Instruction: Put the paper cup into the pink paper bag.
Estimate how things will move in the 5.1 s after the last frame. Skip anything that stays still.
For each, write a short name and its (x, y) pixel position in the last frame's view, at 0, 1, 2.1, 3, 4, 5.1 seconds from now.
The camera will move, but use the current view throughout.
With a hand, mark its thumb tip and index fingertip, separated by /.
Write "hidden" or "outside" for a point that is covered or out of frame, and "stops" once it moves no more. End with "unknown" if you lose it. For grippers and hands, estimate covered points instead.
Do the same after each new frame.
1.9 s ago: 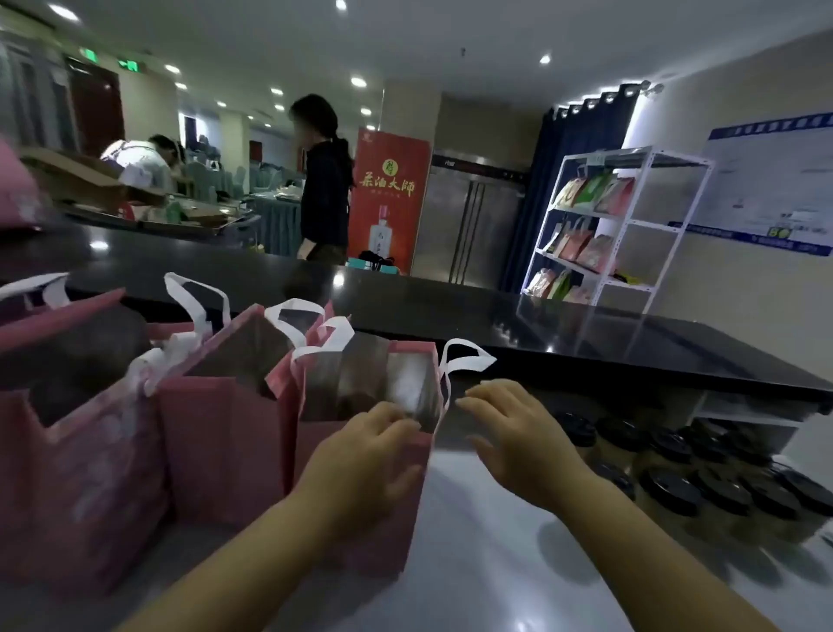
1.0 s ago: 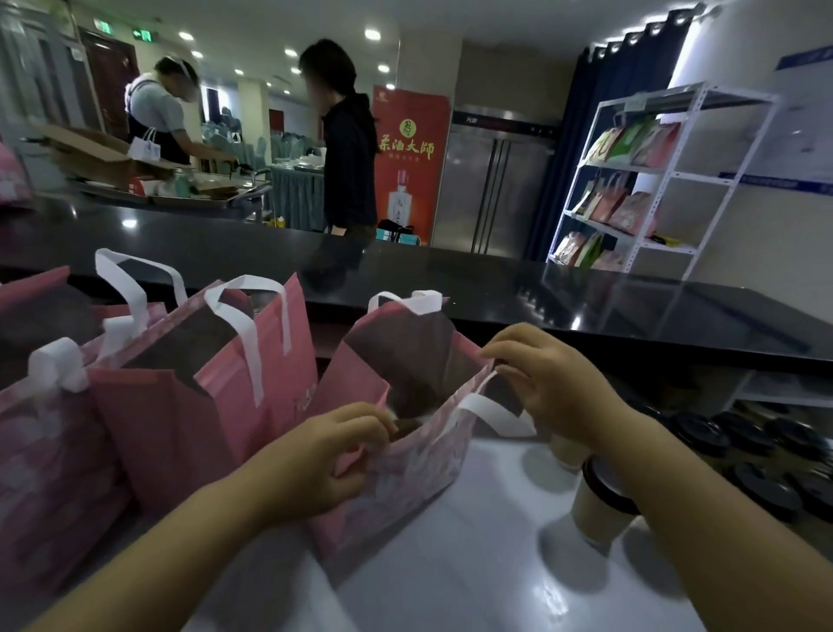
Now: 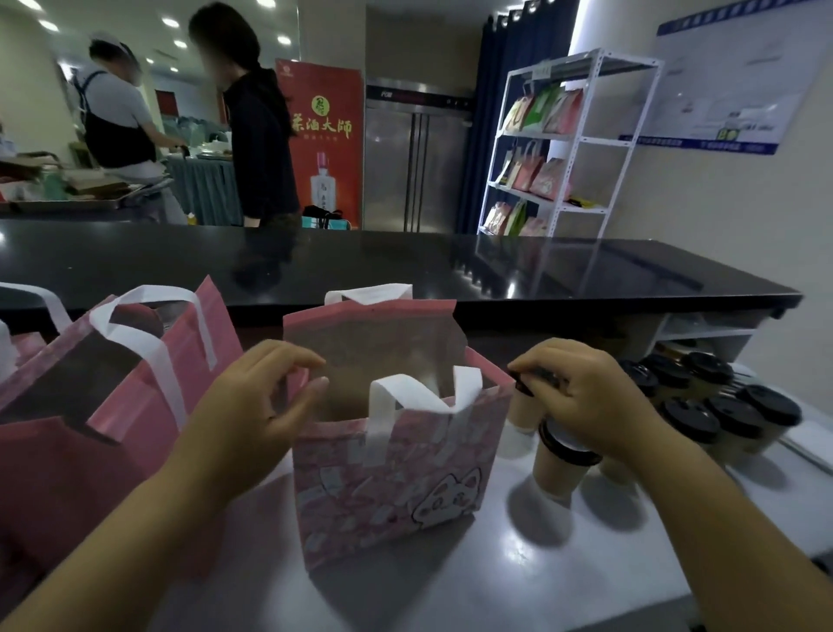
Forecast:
paper cup with black lid: (528, 401) (559, 394) (412, 393) (357, 456) (361, 434) (361, 434)
paper cup with black lid: hidden hidden hidden hidden (548, 369) (530, 248)
left hand: (322, 383)/(326, 371) (480, 342)/(472, 340) (343, 409)/(333, 386) (341, 393)/(327, 320) (500, 312)/(499, 307) (407, 344)/(411, 330)
right hand: (527, 375)/(510, 370) (554, 395)/(538, 348) (414, 406)/(370, 363) (376, 454)/(311, 439) (536, 360)/(524, 339) (529, 261)/(522, 202)

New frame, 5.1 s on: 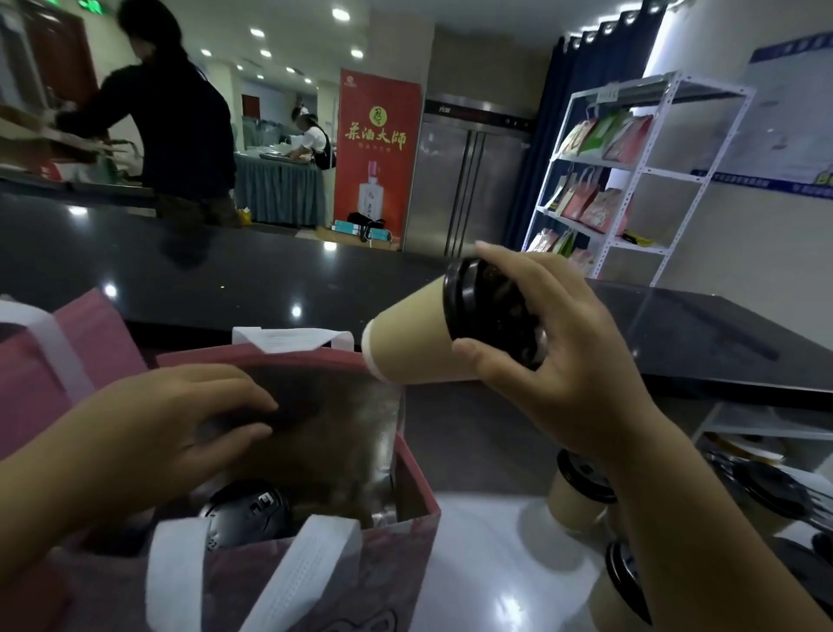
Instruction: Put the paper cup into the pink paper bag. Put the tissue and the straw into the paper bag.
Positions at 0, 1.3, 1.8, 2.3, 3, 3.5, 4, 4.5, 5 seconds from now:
paper cup with black lid: (449, 326) (317, 521) (325, 528) (276, 515) hidden hidden hidden hidden hidden
left hand: (270, 435)/(291, 410) (183, 576)/(210, 384) (183, 559)/(201, 384) (193, 457)/(208, 403) outside/(706, 589) outside outside outside outside
right hand: (460, 342)/(474, 243) (339, 526)/(283, 481) (350, 531)/(295, 493) (303, 432)/(296, 395) outside/(701, 582) outside outside outside outside

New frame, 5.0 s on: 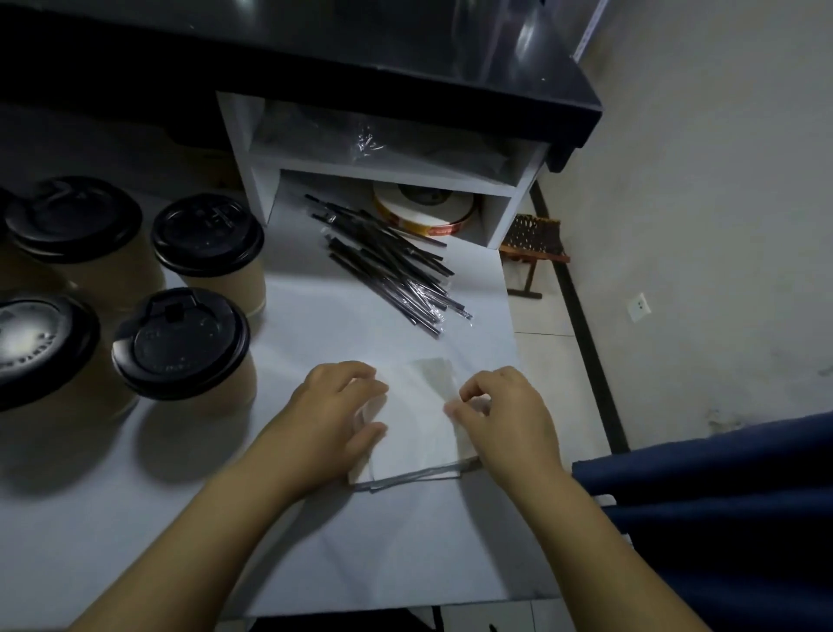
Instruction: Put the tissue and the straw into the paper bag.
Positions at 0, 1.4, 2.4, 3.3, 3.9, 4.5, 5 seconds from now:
white tissue: (414, 420) (397, 385) (389, 382) hidden hidden hidden hidden
wrapped black straws: (393, 287) (384, 273) (401, 249) outside hidden outside outside
left hand: (390, 418)/(393, 371) (381, 338)/(367, 320) (361, 341)/(374, 305) unknown
right hand: (449, 400)/(459, 405) (402, 305)/(418, 298) (452, 273)/(438, 268) outside unknown

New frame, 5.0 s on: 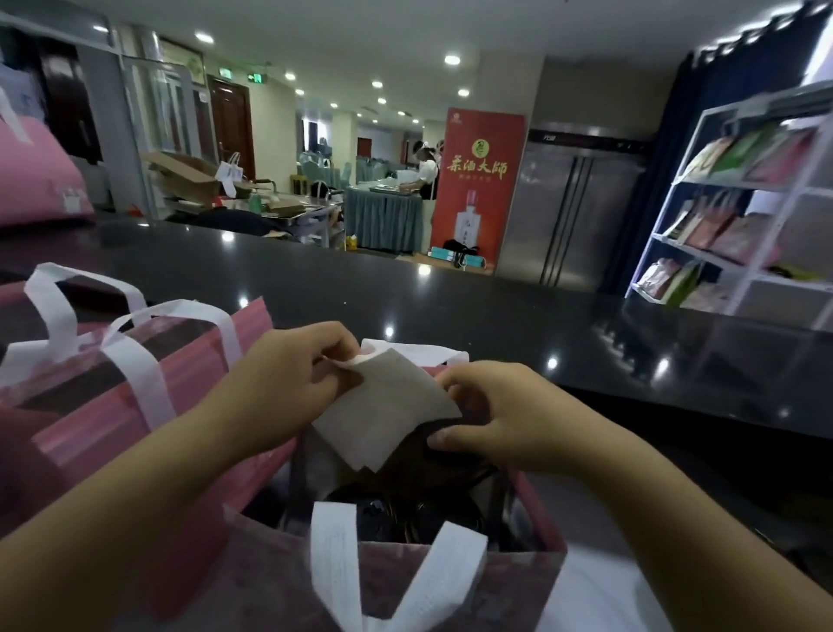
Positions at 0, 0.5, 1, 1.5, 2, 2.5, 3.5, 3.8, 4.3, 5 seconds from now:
white tissue: (384, 407) (398, 426) (342, 490) (342, 490) hidden hidden hidden hidden hidden hidden
wrapped black straws: (471, 454) (471, 481) (471, 481) (471, 481) hidden hidden hidden hidden hidden hidden
left hand: (357, 371)/(360, 372) (334, 409)/(329, 401) (307, 462)/(305, 394) (313, 537)/(330, 448) (328, 522)/(337, 472) (329, 503)/(335, 473) (333, 472)/(331, 363) (326, 475)/(309, 423) (341, 467)/(317, 444) (328, 482)/(324, 443)
right hand: (427, 437)/(420, 399) (419, 401)/(423, 399) (463, 483)/(486, 415) (469, 591)/(501, 522) (468, 530)/(474, 479) (475, 518)/(463, 488) (485, 471)/(501, 422) (501, 462)/(493, 433) (490, 482)/(522, 399) (499, 478)/(496, 469)

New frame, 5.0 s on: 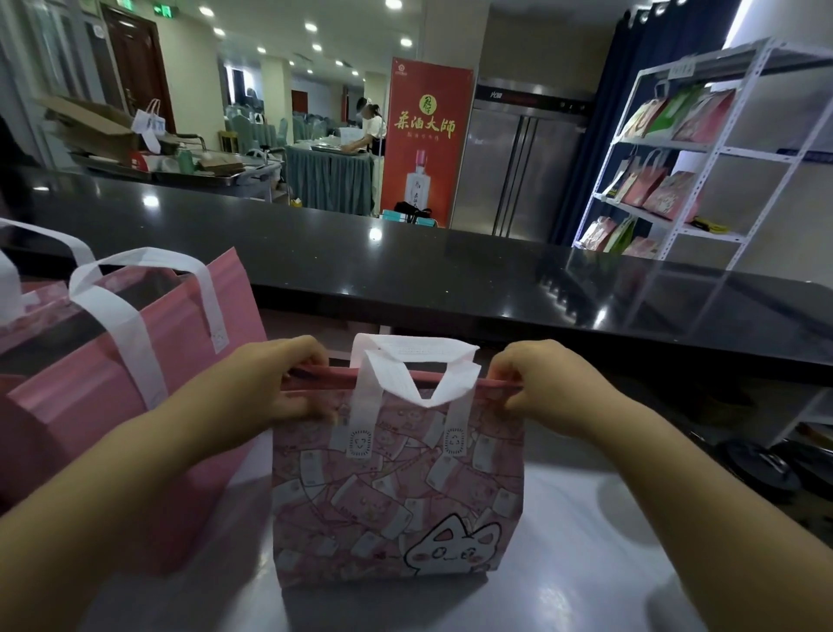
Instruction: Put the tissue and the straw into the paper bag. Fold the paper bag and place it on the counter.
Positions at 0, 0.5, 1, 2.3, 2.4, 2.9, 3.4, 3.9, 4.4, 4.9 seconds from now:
pink cat-print paper bag: (397, 469) (401, 475) (400, 477) (395, 479) (393, 478) (404, 485) (441, 442) (435, 222) (331, 138) (280, 176)
left hand: (338, 417)/(328, 383) (314, 403)/(331, 389) (321, 419)/(349, 391) (360, 408)/(355, 392) (355, 402)/(354, 386) (325, 408)/(352, 400) (308, 338)/(346, 309) (277, 100)/(303, 59) (316, 114)/(315, 99) (264, 191)/(280, 147)
right hand: (492, 404)/(490, 395) (497, 409)/(471, 397) (486, 439)/(456, 398) (444, 399)/(471, 399) (461, 405)/(474, 408) (500, 416)/(477, 416) (531, 332)/(532, 329) (534, 102)/(537, 101) (375, 31)/(384, 46) (333, 199)/(329, 149)

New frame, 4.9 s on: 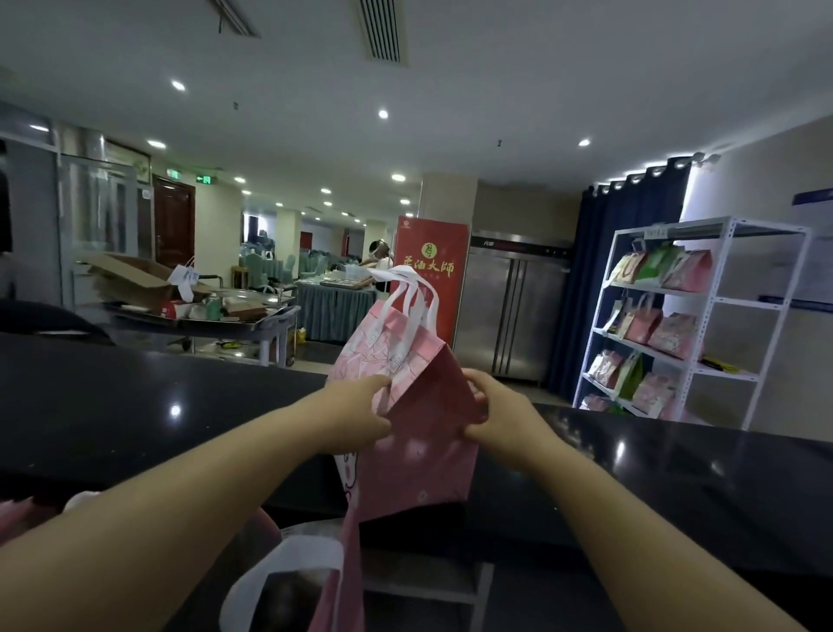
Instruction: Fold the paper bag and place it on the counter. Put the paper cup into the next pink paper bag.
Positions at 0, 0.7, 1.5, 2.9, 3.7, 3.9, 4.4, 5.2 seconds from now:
pink cat-print paper bag: (406, 410) (277, 392) (94, 358) (43, 400) stops
second pink cat-print paper bag: (306, 586) (306, 586) hidden outside outside outside outside outside
left hand: (384, 423)/(393, 369) (248, 403)/(251, 362) (41, 377)/(76, 323) outside outside outside outside outside
right hand: (457, 429)/(446, 373) (316, 394)/(323, 362) (141, 371)/(149, 329) outside outside outside outside outside

